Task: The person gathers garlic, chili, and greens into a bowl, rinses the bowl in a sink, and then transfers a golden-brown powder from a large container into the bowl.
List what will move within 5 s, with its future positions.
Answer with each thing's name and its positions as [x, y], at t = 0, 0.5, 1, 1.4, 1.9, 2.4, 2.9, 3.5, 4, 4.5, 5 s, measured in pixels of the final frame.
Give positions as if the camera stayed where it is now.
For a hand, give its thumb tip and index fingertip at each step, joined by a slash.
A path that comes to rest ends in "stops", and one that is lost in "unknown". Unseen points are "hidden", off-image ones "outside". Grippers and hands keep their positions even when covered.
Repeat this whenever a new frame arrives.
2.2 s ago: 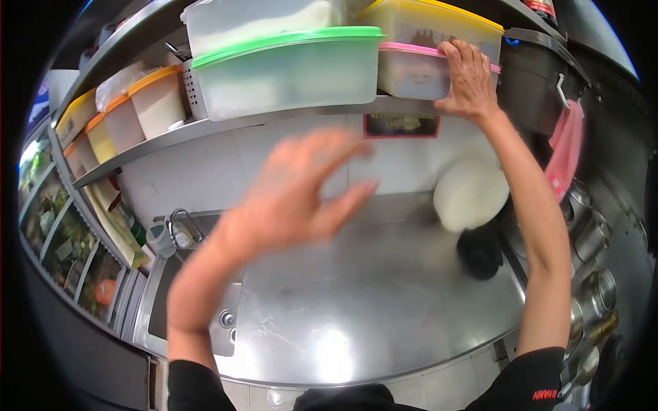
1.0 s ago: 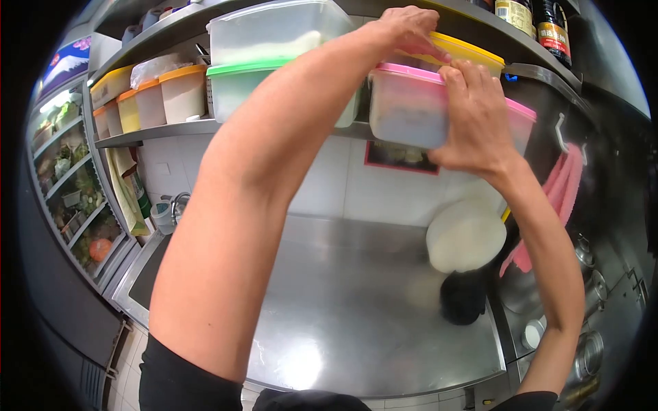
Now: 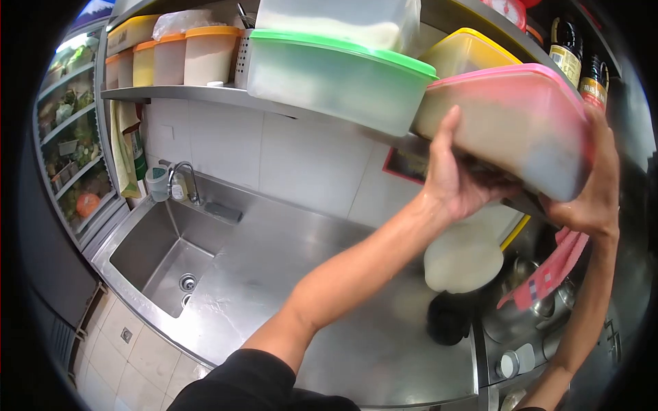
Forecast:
pink plastic lid: [509, 74] [512, 61] [520, 200] [379, 316] [282, 339] [263, 347] stops
large translucent container of golden powder: [509, 134] [524, 128] [508, 268] [341, 359] [232, 364] [214, 347] [249, 360] [266, 344] stops
left hand: [448, 104]/[500, 123] [472, 98]/[526, 117] [438, 230]/[485, 236] [316, 297]/[346, 299] [239, 319]/[255, 324] [222, 328]/[240, 339] [227, 328]/[236, 334] [189, 406]/[190, 403] [157, 401]/[162, 398] [122, 366]/[128, 361] unknown
right hand: [562, 183]/[578, 103] [590, 202]/[622, 97] [523, 343]/[615, 280] [349, 392]/[379, 370] [252, 376]/[255, 366] [231, 385]/[231, 373] outside unknown

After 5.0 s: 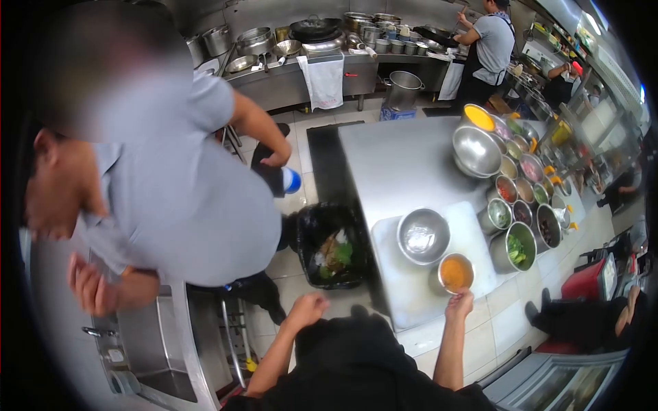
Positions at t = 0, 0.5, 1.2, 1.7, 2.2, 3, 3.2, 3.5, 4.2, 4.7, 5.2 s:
large translucent container of golden powder: [173, 226] [173, 226] [173, 226] [173, 226] [173, 226] [173, 226] [172, 239] [172, 244] [170, 239] [166, 238] [163, 238]
small steel bowl of golden powder: [454, 273] [455, 270] [459, 272] [488, 279] [260, 280] [150, 289] [145, 271] [142, 261] stops
left hand: [327, 303]/[322, 303] [364, 234]/[356, 246] [349, 222]/[347, 232] [315, 257]/[313, 266] [240, 292]/[238, 298] [153, 303]/[154, 307] [150, 283]/[150, 286] [147, 273]/[149, 274] [169, 235]/[171, 233] stops
right hand: [461, 290]/[463, 290] [463, 285]/[463, 287] [461, 287]/[464, 288] [490, 295]/[496, 299] [283, 288]/[294, 283] [171, 231]/[162, 217] [175, 227]/[169, 223] [172, 225]/[168, 225] [170, 225]/[162, 229] [171, 226]/[163, 229] [174, 229]/[164, 233]

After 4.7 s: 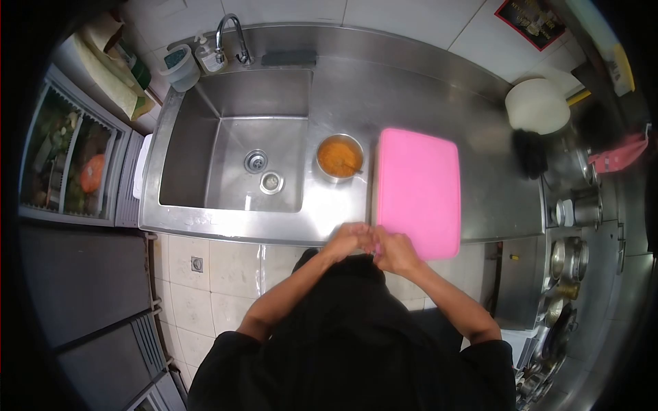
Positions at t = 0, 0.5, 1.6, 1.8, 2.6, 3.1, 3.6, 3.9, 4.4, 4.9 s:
pink plastic lid: [418, 192] [418, 195] [499, 213] [495, 208] [482, 190] [488, 190] stops
large translucent container of golden powder: [374, 193] [375, 192] [420, 201] [424, 200] [425, 197] [419, 197] stops
small steel bowl of golden powder: [339, 157] [339, 157] [339, 157] [339, 157] [339, 157] [334, 158] [407, 120] [496, 161] [495, 206] [482, 204]
metal scooping spoon: hidden hidden [411, 225] [411, 225] [411, 224] [405, 216] [398, 207] [392, 163] [396, 178] [401, 178]
left hand: [372, 237]/[374, 235] [370, 239]/[374, 235] [376, 233]/[372, 230] [395, 238]/[390, 234] [402, 245]/[406, 226] [411, 229]/[415, 218] [398, 225]/[401, 218] [399, 187]/[398, 180] [410, 186]/[407, 186] [416, 191]/[415, 191]
right hand: [380, 255]/[378, 238] [375, 256]/[373, 235] [539, 246]/[546, 236] [528, 247]/[532, 237] [490, 213]/[499, 206] [353, 146]/[353, 142] [426, 125]/[421, 134] [507, 171]/[504, 179] [506, 209]/[506, 217] [495, 204]/[496, 213]

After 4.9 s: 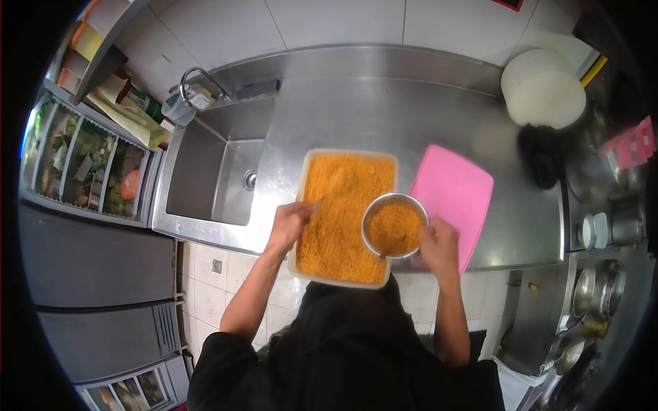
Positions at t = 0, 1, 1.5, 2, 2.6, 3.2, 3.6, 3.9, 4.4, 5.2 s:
small steel bowl of golden powder: [395, 226] [375, 238] [364, 231] [367, 239] [361, 238] [365, 242] [361, 244] [358, 238] [359, 245] [353, 238]
metal scooping spoon: [328, 195] [325, 205] [328, 213] [328, 176] [329, 200] [314, 203] [325, 216] [319, 220] [319, 190] [328, 222]
left hand: [312, 209]/[317, 210] [308, 217]/[310, 218] [305, 230]/[308, 228] [310, 199]/[311, 198] [305, 211]/[308, 214] [298, 226]/[298, 226] [309, 225]/[313, 229] [298, 235]/[301, 235] [302, 215]/[304, 212] [294, 239]/[298, 236]
right hand: [424, 227]/[427, 238] [406, 241]/[407, 254] [392, 232]/[396, 243] [395, 240]/[399, 252] [389, 239]/[392, 251] [393, 244]/[395, 256] [390, 246]/[393, 258] [386, 239]/[389, 251] [387, 246]/[390, 258] [380, 238]/[385, 251]

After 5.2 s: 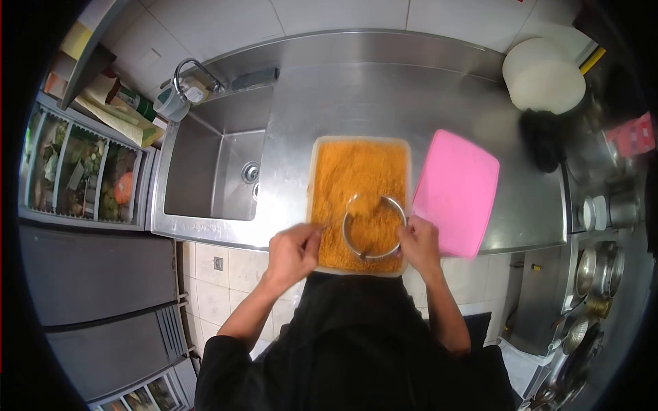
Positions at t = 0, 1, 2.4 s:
metal scooping spoon: [344, 212] [330, 181] [332, 198]
left hand: [315, 233]/[319, 229] [321, 191]/[322, 191] [319, 209]/[323, 211]

